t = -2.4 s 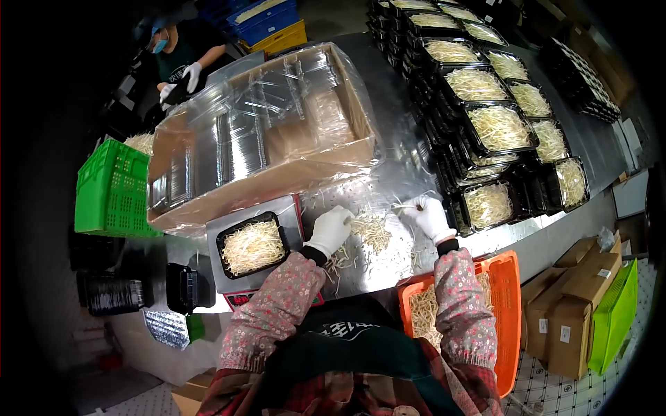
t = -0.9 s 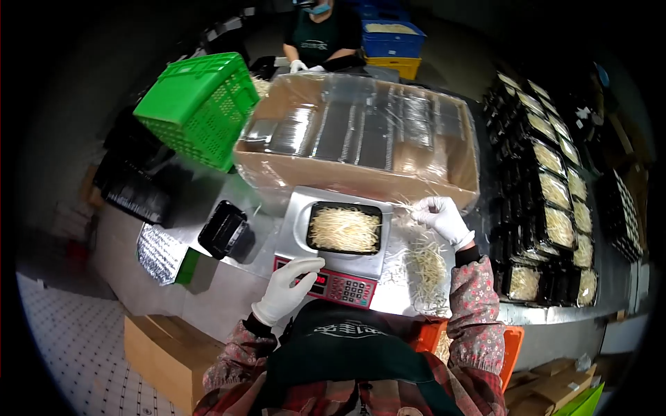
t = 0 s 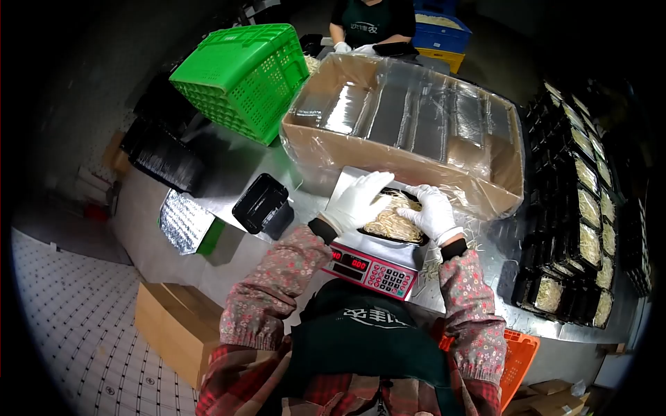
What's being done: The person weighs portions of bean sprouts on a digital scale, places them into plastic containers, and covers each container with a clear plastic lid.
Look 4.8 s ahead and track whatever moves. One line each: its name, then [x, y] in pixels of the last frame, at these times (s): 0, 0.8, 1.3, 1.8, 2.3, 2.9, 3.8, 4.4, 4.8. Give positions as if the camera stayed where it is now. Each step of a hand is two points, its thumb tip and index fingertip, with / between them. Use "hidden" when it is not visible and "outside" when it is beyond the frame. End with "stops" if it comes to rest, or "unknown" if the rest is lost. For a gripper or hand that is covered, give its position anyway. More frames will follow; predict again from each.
black plastic tray of bean sprouts: [393, 218] [393, 218] [393, 218] [393, 218] [393, 218] [391, 215] [407, 220] [551, 299] [561, 294]
clear plastic lid: hidden hidden [472, 120] [449, 172] [410, 218] [391, 214] [408, 219] [551, 300] [562, 293]
left hand: [384, 199]/[388, 177] [398, 211]/[403, 198] [355, 213]/[359, 197] [276, 153]/[330, 152] [386, 216]/[387, 199] [364, 194]/[368, 192] [369, 228]/[367, 230] [417, 210]/[418, 196] [428, 217]/[430, 194]
right hand: [403, 209]/[411, 188] [405, 208]/[406, 196] [472, 136]/[474, 126] [454, 167]/[452, 155] [444, 219]/[443, 207] [420, 198]/[418, 196] [426, 249]/[435, 253] [548, 317]/[546, 318] [550, 323]/[544, 316]

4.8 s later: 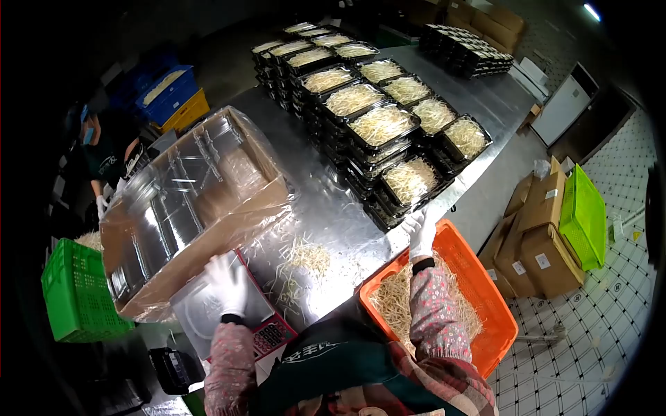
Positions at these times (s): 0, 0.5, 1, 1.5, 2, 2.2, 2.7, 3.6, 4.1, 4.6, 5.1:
black plastic tray: [169, 370] [169, 370] [169, 370] [166, 372] [207, 292] [219, 286] [254, 277] [210, 292] [222, 288] [222, 288] [232, 293]
small pile of loose bean sprouts: [310, 258] [310, 258] [310, 258] [305, 260] [324, 261] [322, 260] [317, 263] [322, 257] [307, 263] stops
pinch of bean sprouts: hidden hidden hidden hidden hidden hidden [329, 228] [218, 300] stops
left hand: [241, 271]/[223, 257] [190, 308]/[169, 300] [183, 380]/[180, 377] [169, 386]/[166, 386] [213, 319]/[210, 316] [223, 314]/[220, 310] [250, 307]/[250, 302] [214, 320]/[211, 313] [218, 319]/[219, 312] [222, 320]/[221, 314] [226, 323]/[228, 315]
right hand: [429, 208]/[420, 209] [379, 247]/[377, 239] [268, 262]/[268, 231] [305, 283]/[302, 274] [322, 253]/[321, 243] [328, 277]/[331, 236] [334, 239]/[336, 234] [323, 295]/[346, 279] [325, 268]/[328, 259] [326, 232]/[330, 225] [280, 233]/[281, 227]

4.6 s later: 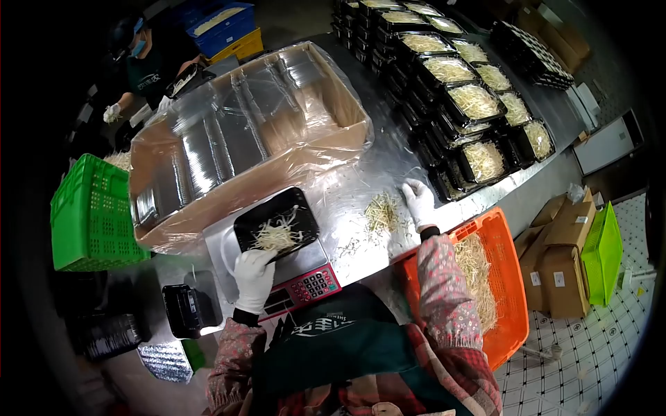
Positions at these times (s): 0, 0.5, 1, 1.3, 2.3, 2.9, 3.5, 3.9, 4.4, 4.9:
small pile of loose bean sprouts: [382, 212] [382, 212] [380, 214] [372, 192] [525, 334] hidden hidden hidden hidden hidden
left hand: [271, 261]/[274, 254] [276, 265]/[282, 257] [262, 268]/[260, 255] [246, 275]/[246, 266] [428, 228]/[431, 212] [494, 228]/[482, 242] [436, 336]/[455, 337] [439, 330]/[457, 333] stops
right hand: [399, 188]/[402, 183] [372, 176]/[374, 170] [355, 256]/[389, 223] [363, 197]/[380, 177] [532, 332]/[529, 329] [535, 284]/[538, 277] [446, 353]/[456, 339] [442, 359]/[455, 338] stops

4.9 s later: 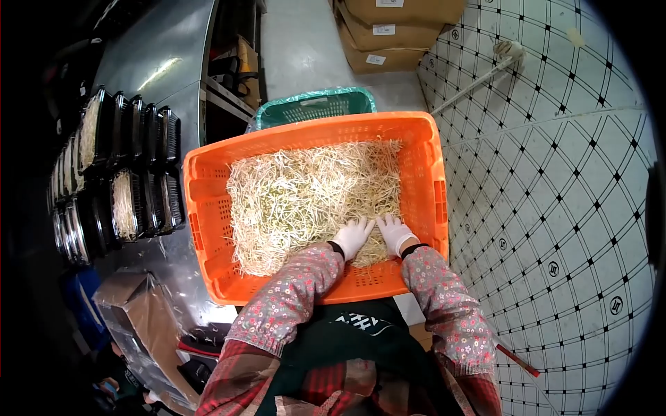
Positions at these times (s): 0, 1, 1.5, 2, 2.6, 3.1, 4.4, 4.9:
handful of bean sprouts: hidden hidden hidden hidden hidden [273, 241] [286, 216] [263, 230]
left hand: [354, 245]/[371, 218] [224, 242]/[223, 214] [263, 282]/[265, 269] [263, 279]/[263, 257] [231, 225]/[234, 213] [274, 274]/[255, 228] [269, 236]/[264, 216] [253, 257]/[233, 223]
right hand: [391, 257]/[379, 216] [317, 205]/[317, 175] [309, 269]/[297, 253] [292, 242]/[286, 228] [253, 194]/[255, 183] [305, 262]/[278, 219] [313, 215]/[300, 198] [282, 227]/[278, 193]

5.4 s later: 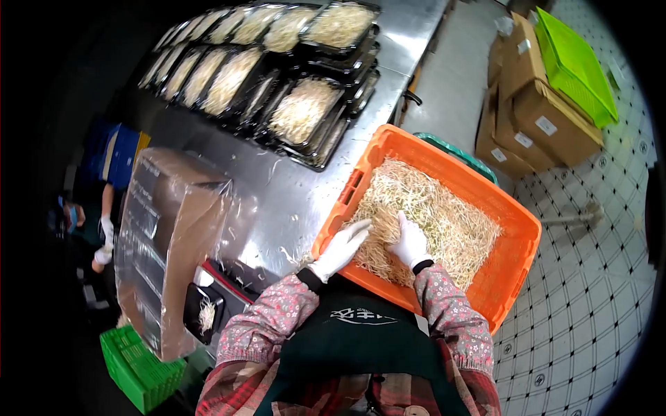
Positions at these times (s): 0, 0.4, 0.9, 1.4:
handful of bean sprouts: [383, 226] [380, 231] [380, 229] [401, 226]
left hand: [366, 235]/[369, 222] [324, 300]/[326, 286] [193, 343]/[186, 345] [194, 325]/[192, 321]

